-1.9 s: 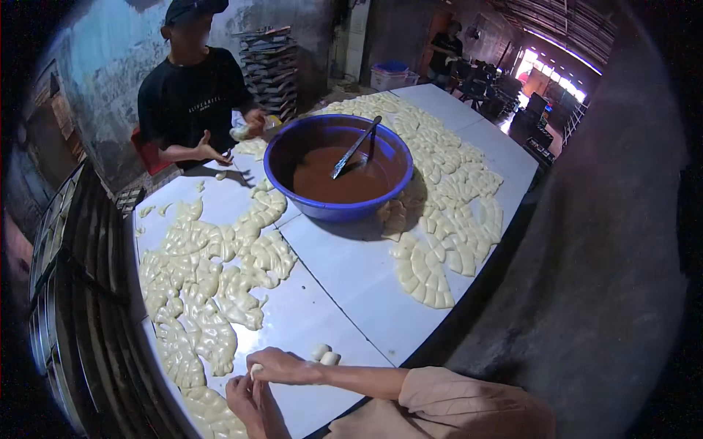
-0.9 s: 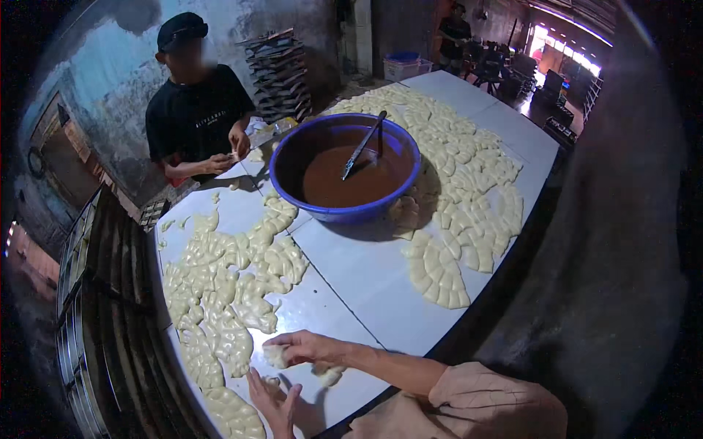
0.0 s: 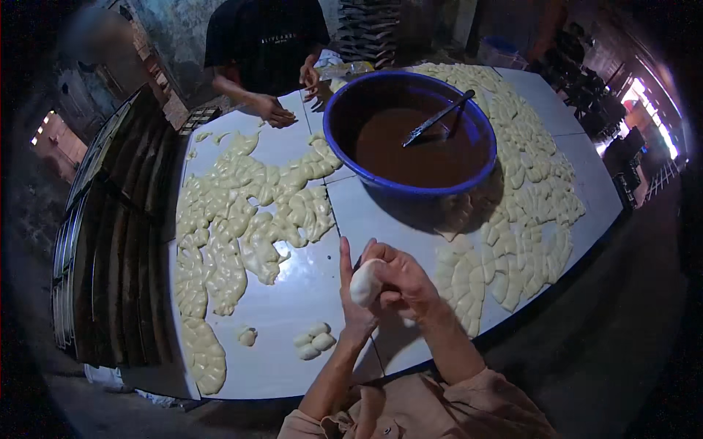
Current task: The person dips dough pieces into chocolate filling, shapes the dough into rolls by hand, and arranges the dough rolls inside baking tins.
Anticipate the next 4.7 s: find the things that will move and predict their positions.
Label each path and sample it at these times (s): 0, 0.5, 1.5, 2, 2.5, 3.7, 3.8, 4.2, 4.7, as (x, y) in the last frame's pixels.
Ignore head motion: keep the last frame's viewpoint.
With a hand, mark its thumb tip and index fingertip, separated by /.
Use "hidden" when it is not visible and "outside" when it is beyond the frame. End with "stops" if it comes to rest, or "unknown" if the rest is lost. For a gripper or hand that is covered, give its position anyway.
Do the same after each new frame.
small dough piece: (366, 283) (371, 257) (379, 209) (318, 281) (308, 292) (336, 333) hidden hidden hidden
left hand: (399, 294)/(336, 239) (352, 293)/(346, 278) (360, 253)/(374, 241) (301, 284)/(306, 276) (300, 281)/(304, 275) (317, 327)/(317, 319) (315, 331)/(314, 319) (251, 334)/(241, 320) (265, 337)/(253, 316)
right hand: (379, 262)/(371, 255) (408, 190)/(412, 188) (381, 183)/(376, 185) (320, 296)/(315, 267) (315, 303)/(306, 287) (344, 326)/(342, 324) (345, 329)/(342, 320) (285, 327)/(287, 316) (255, 322)/(256, 324)

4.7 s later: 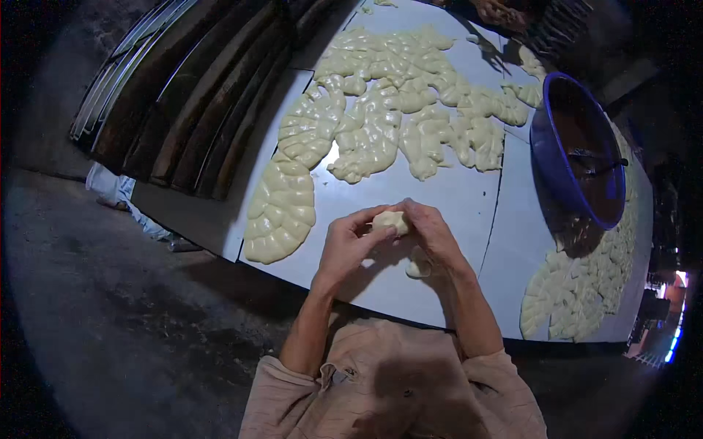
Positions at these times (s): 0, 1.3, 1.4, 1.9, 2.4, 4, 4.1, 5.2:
small dough piece: (390, 224) (457, 223) (448, 210) (478, 221) (567, 209) (480, 198) (476, 212) (466, 233)
left hand: (391, 232)/(382, 201) (391, 229)/(387, 194) (399, 236)/(382, 184) (473, 226)/(451, 177) (533, 252)/(519, 200) (485, 191)/(479, 184) (483, 188)/(477, 183) (451, 224)/(446, 205)
right hand: (397, 211)/(387, 212) (470, 223)/(457, 207) (463, 213)/(448, 194) (473, 227)/(481, 212) (581, 198)/(580, 195) (480, 210)/(483, 198) (477, 212)/(478, 200) (476, 239)/(474, 224)

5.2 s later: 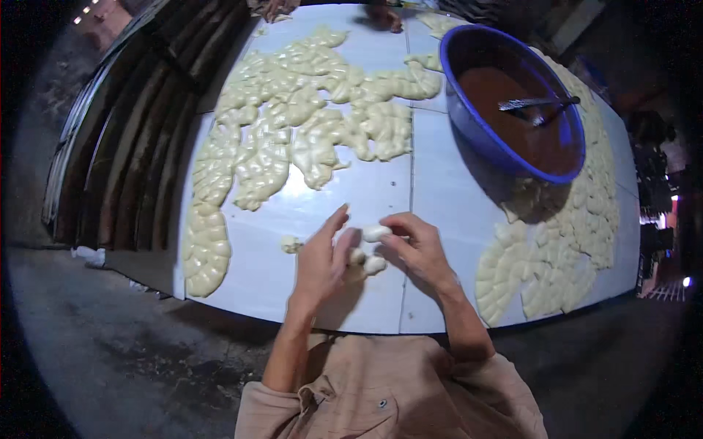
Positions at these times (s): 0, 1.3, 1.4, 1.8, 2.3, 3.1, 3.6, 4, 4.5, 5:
small dough piece: (375, 233) (370, 250) stops
strip of dough portions: (522, 203) (522, 203) (522, 203) (522, 203) (525, 210) (420, 203) (419, 206) (383, 194) (390, 190) (390, 190)
small dough piece: hidden hidden hidden hidden hidden hidden (447, 213) (458, 218) (473, 217) (489, 211)
left hand: (349, 229)/(346, 209) (333, 281)/(319, 237) (353, 265)/(346, 231) (504, 222)/(493, 205) (521, 210)/(516, 204) (416, 190)/(423, 179) (414, 187)/(414, 149) (429, 213)/(446, 196) (458, 216)/(453, 194) (485, 208)/(468, 161)
right hand: (384, 238)/(381, 222) (470, 221)/(477, 208) (515, 212)/(519, 207) (532, 199)/(540, 193) (530, 206)/(536, 194) (429, 194)/(429, 188) (444, 218)/(452, 198) (451, 214)/(451, 213) (488, 217)/(473, 205) (480, 213)/(482, 203)

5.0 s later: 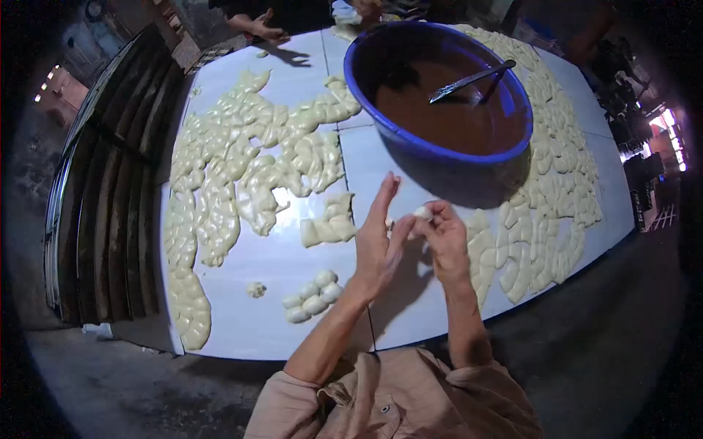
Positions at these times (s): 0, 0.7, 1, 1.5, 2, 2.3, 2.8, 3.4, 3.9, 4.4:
small dough piece: (423, 215) (439, 144) (442, 130) (350, 224) (330, 242) (318, 250) (338, 254) (345, 277) (353, 276) (353, 276)
small dough piece: hidden (379, 224) (379, 224) (379, 224) (379, 224) (379, 224) (379, 224) (379, 224) (374, 227) (417, 219)
left hand: (412, 216)/(384, 173) (368, 240)/(361, 222) (384, 242)/(383, 227) (330, 225)/(341, 221) (321, 234)/(329, 222) (312, 231)/(326, 232) (340, 256)/(343, 240) (335, 259)/(340, 255) (349, 272)/(344, 253) (358, 228)/(352, 212)
right hand: (413, 221)/(415, 209) (435, 144)/(436, 139) (427, 116)/(429, 122) (358, 232)/(357, 204) (330, 242)/(329, 235) (329, 266)/(324, 246) (346, 245)/(351, 238) (351, 279)/(350, 261) (370, 244)/(376, 224) (425, 207)/(408, 210)

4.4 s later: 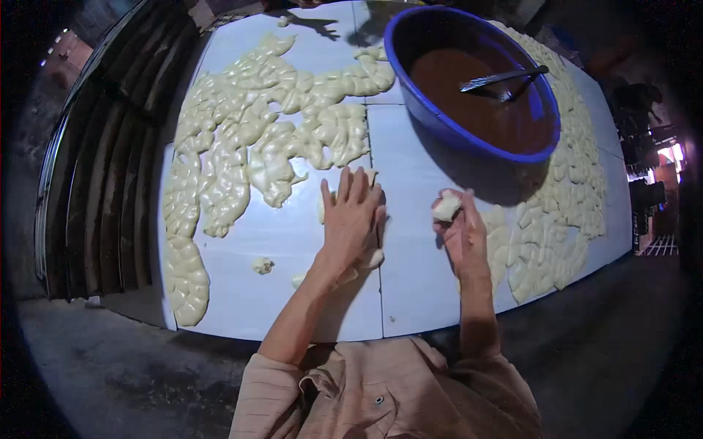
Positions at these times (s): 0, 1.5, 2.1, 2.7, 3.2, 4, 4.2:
small dough piece: (446, 206) (456, 120) (408, 174) (366, 205) (369, 215) (371, 241) (364, 250)
left hand: (385, 207)/(380, 189) (416, 225)/(411, 208) (384, 174)/(395, 171) (353, 180)/(358, 175) (360, 210)/(370, 199) (359, 283)/(346, 237) (358, 274)/(350, 239)
right hand: (458, 195)/(439, 195) (455, 120)/(457, 121) (426, 161)/(421, 145) (366, 205)/(362, 191) (364, 207)/(375, 197) (381, 250)/(373, 230) (372, 267)/(362, 241)

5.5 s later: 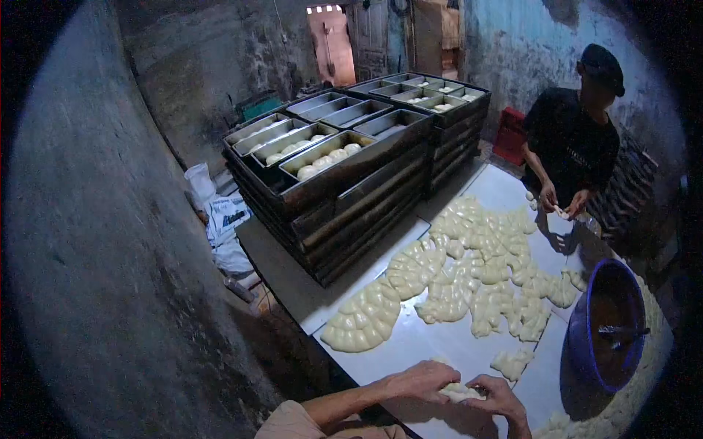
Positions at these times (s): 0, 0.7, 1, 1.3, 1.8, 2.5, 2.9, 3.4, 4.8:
cluster of dough rolls: (455, 390) (251, 125) (292, 89) (307, 104) (322, 120) (323, 124) (315, 109) hidden hidden
left hand: (446, 396)/(451, 379) (275, 151)/(275, 133) (302, 95)/(301, 88) (323, 116)/(316, 110) (314, 122)/(314, 116) (313, 119)/(316, 118) (302, 110)/(310, 96) (219, 185)/(242, 164) (494, 351)/(500, 340)
right hand: (463, 400)/(467, 383) (296, 140)/(294, 126) (313, 92)/(312, 86) (329, 114)/(324, 114) (339, 115)/(337, 111) (333, 115)/(335, 115) (351, 83)/(348, 79) (486, 305)/(500, 303) (517, 374)/(520, 364)

